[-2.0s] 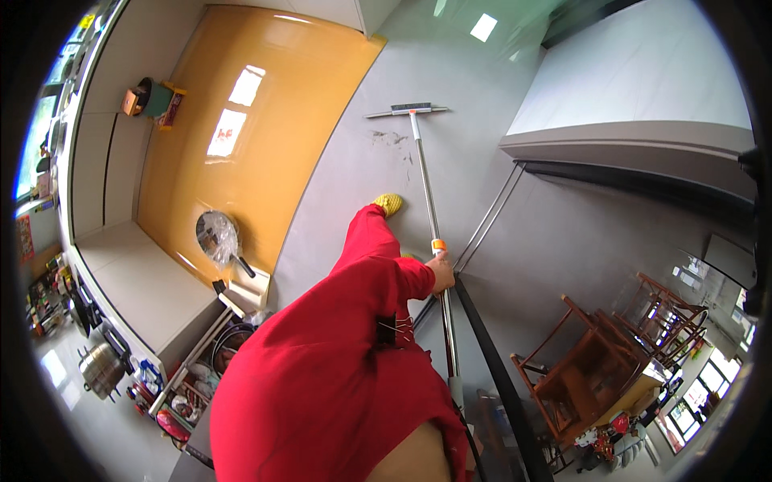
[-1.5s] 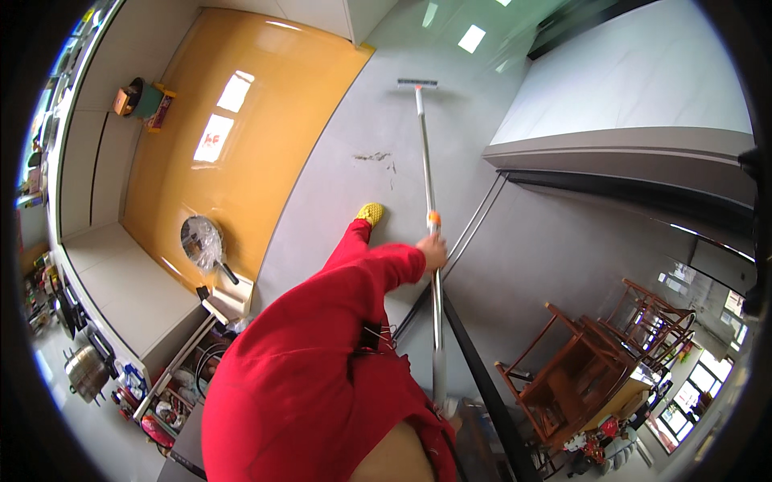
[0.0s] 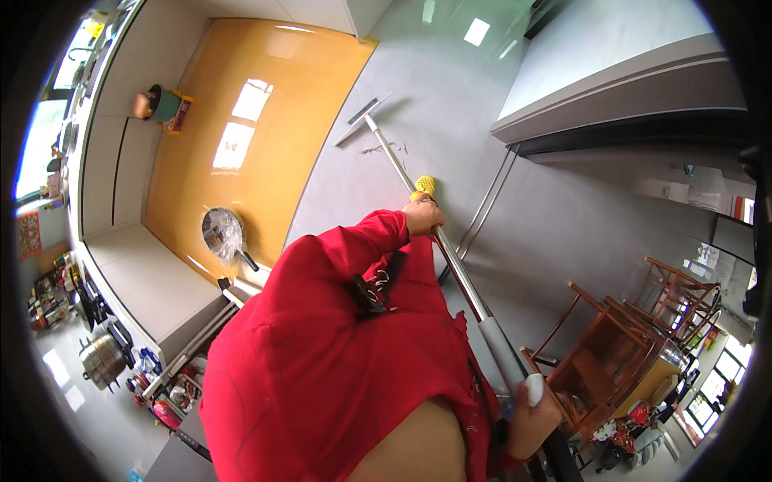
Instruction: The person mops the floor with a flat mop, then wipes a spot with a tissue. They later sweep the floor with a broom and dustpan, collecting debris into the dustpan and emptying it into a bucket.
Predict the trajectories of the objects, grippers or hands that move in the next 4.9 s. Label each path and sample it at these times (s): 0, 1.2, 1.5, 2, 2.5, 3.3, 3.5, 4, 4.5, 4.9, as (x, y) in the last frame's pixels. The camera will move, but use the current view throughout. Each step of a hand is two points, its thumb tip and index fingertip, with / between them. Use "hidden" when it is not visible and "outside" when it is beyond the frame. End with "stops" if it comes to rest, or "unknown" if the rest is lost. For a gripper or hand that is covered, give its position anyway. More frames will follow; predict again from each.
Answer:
long-handled flat squeegee mop: (417, 198) (455, 132) (472, 85) (385, 64) (377, 61) (341, 89) (383, 101) (358, 91) (394, 127) (333, 52)
small crumpled white tissue: (534, 388) (684, 135) hidden hidden hidden hidden outside outside outside hidden
left hand: (433, 236)/(435, 229) (486, 159)/(482, 156) (515, 102)/(507, 100) (422, 60)/(419, 61) (378, 27)/(377, 32) (319, 61)/(323, 65) (360, 79)/(364, 83) (330, 74)/(335, 77) (381, 110)/(385, 112) (320, 23)/(319, 29)
right hand: (531, 382)/(539, 389) (672, 130)/(680, 129) outside/(675, 7) outside unknown

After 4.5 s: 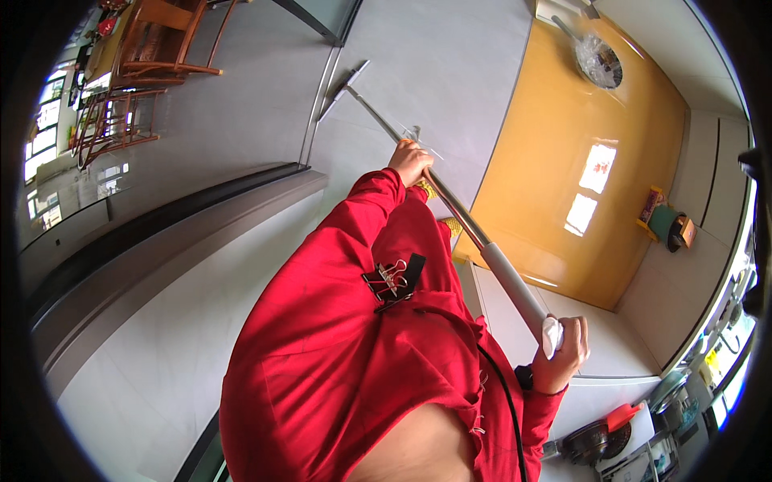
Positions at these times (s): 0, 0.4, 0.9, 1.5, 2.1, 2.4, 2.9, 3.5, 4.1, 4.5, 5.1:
long-handled flat squeegee mop: (404, 146) (483, 234) (476, 211) (474, 238) (500, 190) (470, 135) (376, 100) (225, 386) (250, 415) (252, 411) (261, 386)
small crumpled white tissue: (551, 335) (607, 440) (537, 417) (629, 410) hidden hidden (648, 158) (495, 80) (266, 77) (247, 110) (238, 139)
left hand: (429, 172)/(424, 168) (501, 273)/(501, 266) (481, 246)/(482, 240) (494, 258)/(495, 258) (544, 202)/(540, 202) (537, 137)/(526, 131) (415, 115)/(391, 104) (184, 476)/(197, 464) outside outside (243, 438)/(252, 426)
right hand: (553, 327)/(557, 331) (611, 425)/(596, 436) (531, 413)/(534, 413) (603, 411)/(599, 418) (736, 360)/(741, 338) (737, 268)/(740, 242) unknown

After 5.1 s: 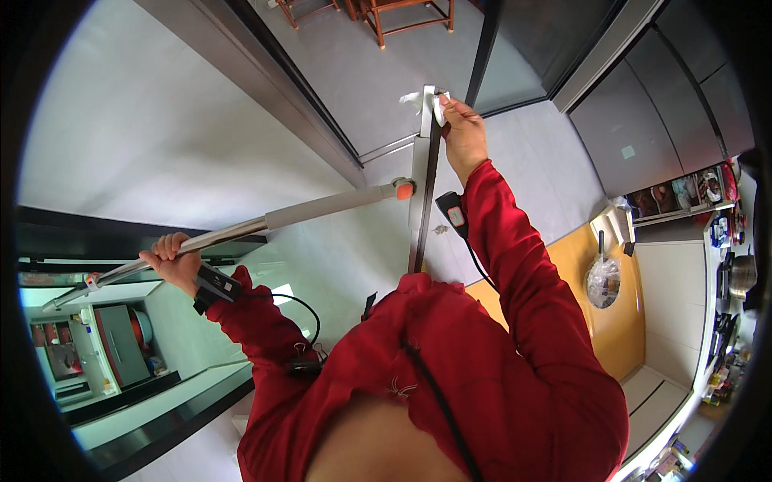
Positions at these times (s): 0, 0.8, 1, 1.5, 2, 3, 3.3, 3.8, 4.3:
long-handled flat squeegee mop: (205, 240) (210, 221) (210, 221) (205, 232) (257, 250) (211, 302) (232, 251) (242, 205) (243, 211)
small crumpled white tissue: (434, 105) (447, 183) (453, 202) (459, 226) (467, 233) (462, 250) (490, 227) (477, 252) (475, 258)
left hand: (139, 255)/(159, 257) (138, 249)/(160, 252) (141, 256)/(164, 258) (140, 260)/(159, 273) (239, 228)/(259, 239) (209, 287)/(200, 283) (237, 239)/(230, 245) (249, 198)/(235, 209) (256, 199)/(247, 211)
right hand: (443, 101)/(434, 99) (447, 176)/(444, 178) (454, 197)/(455, 195) (464, 221)/(462, 223) (471, 235)/(470, 236) (469, 249)/(468, 248) (496, 227)/(493, 226) (481, 257)/(481, 255) (480, 265)/(477, 261)

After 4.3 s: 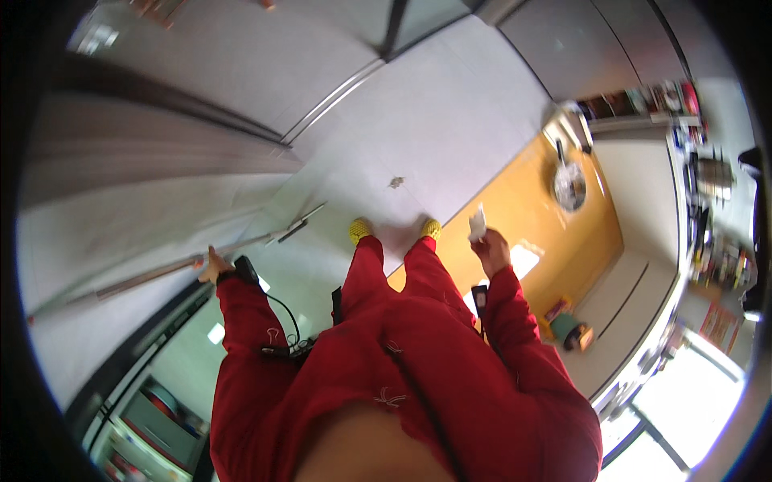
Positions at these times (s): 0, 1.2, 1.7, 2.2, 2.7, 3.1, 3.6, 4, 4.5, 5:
long-handled flat squeegee mop: (199, 261) hidden hidden hidden hidden (216, 285) stops
small crumpled white tissue: (478, 225) (634, 117) (664, 65) (651, 80) (654, 89) (664, 132) (615, 213) (512, 200) (428, 176) (429, 176)
large white paper towel sheet: hidden hidden hidden hidden (707, 87) (700, 169) (568, 208) (491, 193) (414, 189) (396, 195)
left hand: (207, 246)/(204, 261) (631, 121)/(634, 120) (661, 68)/(665, 69) (649, 79)/(650, 80) (652, 86)/(653, 87) (663, 129)/(662, 136) (620, 205)/(608, 205) (516, 195)/(511, 192) (431, 174)/(433, 174) (431, 173)/(431, 170)
right hand: (485, 232)/(479, 227) (639, 144)/(635, 139) (703, 135)/(699, 131) unknown

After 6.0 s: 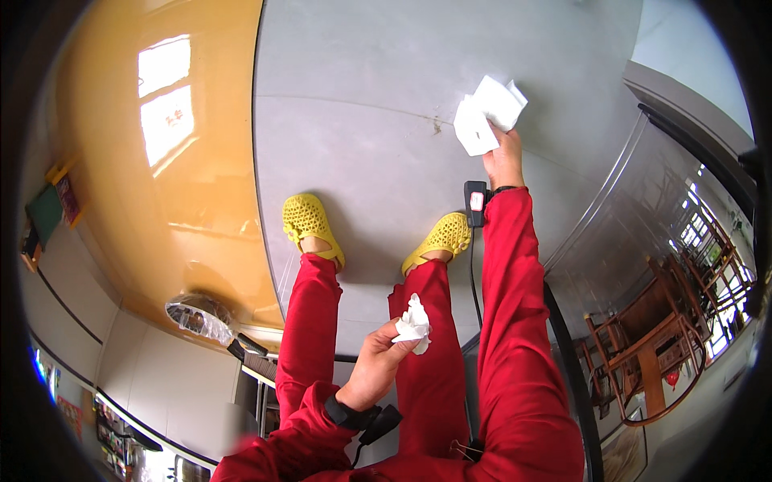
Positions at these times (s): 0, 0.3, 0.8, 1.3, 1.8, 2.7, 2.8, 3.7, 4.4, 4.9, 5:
small crumpled white tissue: (413, 325) (411, 324) (414, 319) (410, 315) (390, 284) (399, 323) (393, 321) (348, 279) (133, 467) hidden hidden
large white paper towel sheet: (489, 113) (492, 97) (430, 117) (420, 146) outside (470, 162) (463, 157) (461, 211) (141, 478) hidden (65, 386)
left hand: (415, 339)/(424, 329) (413, 337)/(423, 328) (416, 333)/(424, 325) (412, 331)/(422, 319) (395, 305)/(408, 293) (400, 337)/(412, 326) (395, 337)/(407, 325) (355, 297)/(365, 284) (133, 479)/(130, 468) unknown
right hand: (487, 119)/(491, 108) (500, 119)/(499, 108) (421, 128)/(438, 114) (429, 150)/(426, 143) outside (457, 160)/(463, 149) (451, 161)/(458, 149) (449, 216)/(449, 204) (151, 476)/(135, 467) unknown

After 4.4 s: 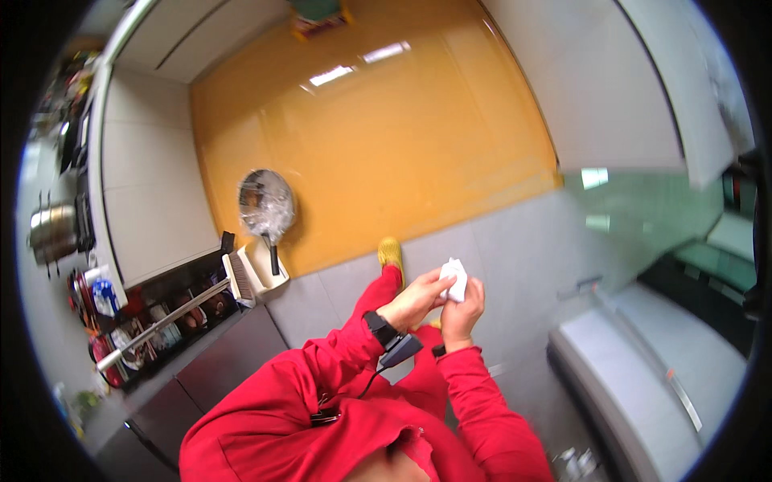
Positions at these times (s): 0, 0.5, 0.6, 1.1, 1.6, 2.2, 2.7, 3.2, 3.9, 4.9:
long-handled flat squeegee mop: (667, 371) (667, 371) (667, 371) (667, 371) (667, 371) (667, 371) (667, 371) (667, 371) (667, 371) (709, 367)
large white paper towel sheet: (455, 281) (376, 156) (353, 137) (297, 33) outside outside outside outside hidden hidden
left hand: (452, 276)/(461, 275) (377, 155)/(387, 151) (352, 137)/(360, 134) (292, 32)/(296, 24) outside (281, 18)/(277, 23) (252, 15)/(250, 18) outside (515, 6)/(522, 10) (745, 232)/(743, 229)
right hand: (454, 285)/(457, 276) (387, 170)/(387, 145) (378, 145)/(374, 128) (396, 28)/(391, 19) outside outside outside (417, 150)/(411, 151) (509, 299)/(507, 298) (689, 389)/(677, 397)

